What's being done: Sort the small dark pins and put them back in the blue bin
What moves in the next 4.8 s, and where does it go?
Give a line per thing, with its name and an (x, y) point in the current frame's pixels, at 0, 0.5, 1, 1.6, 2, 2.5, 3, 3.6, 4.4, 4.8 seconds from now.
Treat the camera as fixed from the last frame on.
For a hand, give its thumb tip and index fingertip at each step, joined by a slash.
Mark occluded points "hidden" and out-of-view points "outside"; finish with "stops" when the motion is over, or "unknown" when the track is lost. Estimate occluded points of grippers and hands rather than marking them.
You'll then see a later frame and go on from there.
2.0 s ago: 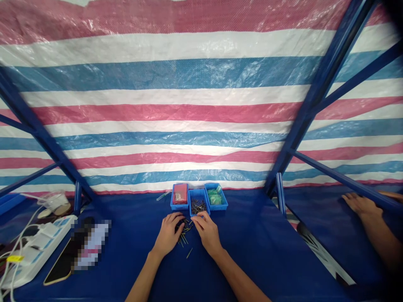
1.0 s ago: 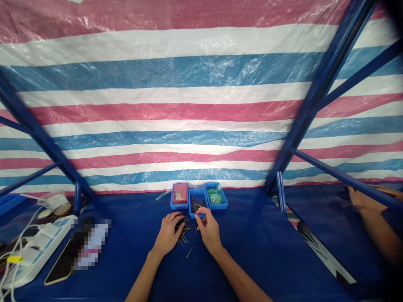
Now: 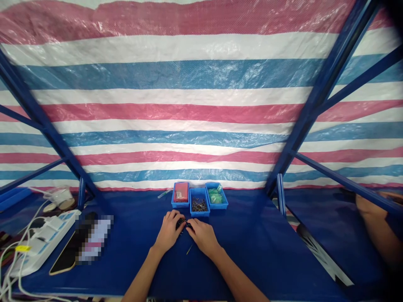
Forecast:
small dark pin: hidden hidden (190, 221) (195, 211) (194, 216) (195, 213) (193, 217) (198, 212) (198, 212) hidden
right hand: (189, 226)/(188, 225) (191, 226)/(188, 223) (193, 221)/(191, 223) (199, 215)/(194, 210) (197, 216)/(195, 218) (199, 216)/(193, 215) (197, 216)/(196, 219) (200, 213)/(200, 209) (199, 213)/(198, 212) (188, 227)/(189, 228)

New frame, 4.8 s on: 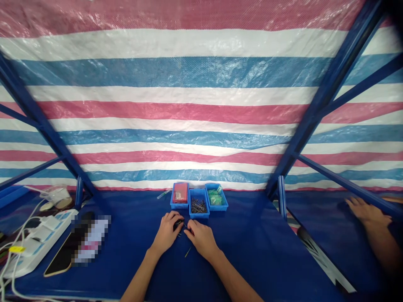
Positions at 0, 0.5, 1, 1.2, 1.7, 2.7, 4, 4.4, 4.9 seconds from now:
small dark pin: (190, 223) (190, 222) (189, 220) (189, 219) (189, 218) (193, 214) (193, 215) (194, 213) (193, 218)
right hand: (187, 229)/(188, 230) (191, 225)/(191, 227) (193, 222)/(189, 222) (193, 222)/(187, 219) (194, 221)/(187, 220) (196, 218)/(191, 216) (196, 218)/(191, 215) (197, 218)/(193, 213) (194, 219)/(193, 217)

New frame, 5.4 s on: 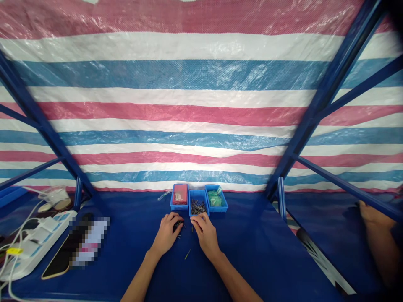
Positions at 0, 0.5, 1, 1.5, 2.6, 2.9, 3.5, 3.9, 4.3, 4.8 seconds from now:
right hand: (195, 220)/(190, 220) (198, 220)/(190, 218) (196, 219)/(192, 221) (198, 218)/(192, 212) (196, 219)/(192, 219) (198, 218)/(193, 218) (199, 217)/(194, 216) (198, 218)/(196, 213) (197, 219)/(192, 216) (197, 219)/(196, 210)

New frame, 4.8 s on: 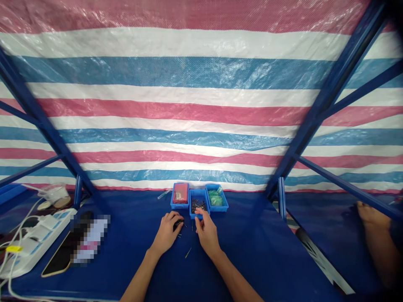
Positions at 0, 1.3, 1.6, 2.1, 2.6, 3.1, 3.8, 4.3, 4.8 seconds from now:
small dark pin: (192, 228) (187, 227) (186, 226) (193, 215) (196, 215) (196, 212) (197, 213) (197, 213) (194, 216)
right hand: (198, 218)/(196, 210) (190, 226)/(190, 229) (190, 225)/(190, 228) (197, 221)/(190, 215) (199, 216)/(197, 217) (200, 216)/(195, 215) (201, 217)/(195, 217) (200, 216)/(196, 213) (198, 217)/(195, 218)

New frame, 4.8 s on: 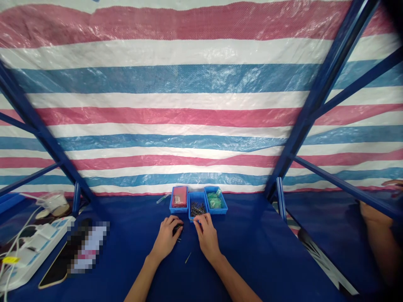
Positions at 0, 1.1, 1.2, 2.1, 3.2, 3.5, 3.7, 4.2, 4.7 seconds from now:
right hand: (197, 221)/(194, 222) (193, 224)/(191, 225) (193, 224)/(192, 226) (198, 222)/(191, 221) (199, 220)/(193, 222) (200, 220)/(194, 221) (200, 222)/(193, 222) (199, 221)/(195, 211) (196, 224)/(191, 218)

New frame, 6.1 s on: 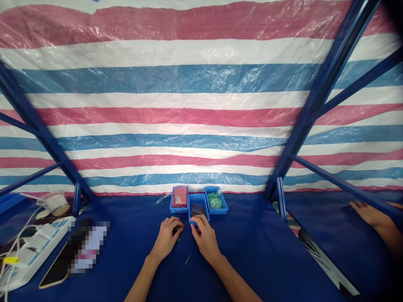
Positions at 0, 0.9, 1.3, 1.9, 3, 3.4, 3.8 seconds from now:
small dark pin: hidden hidden (183, 232) (182, 236) (193, 217) stops
right hand: (195, 225)/(190, 221) (189, 233)/(183, 229) (189, 233)/(186, 234) (189, 236)/(185, 238) (198, 222)/(192, 216) (196, 223)/(191, 222) (197, 223)/(191, 221)

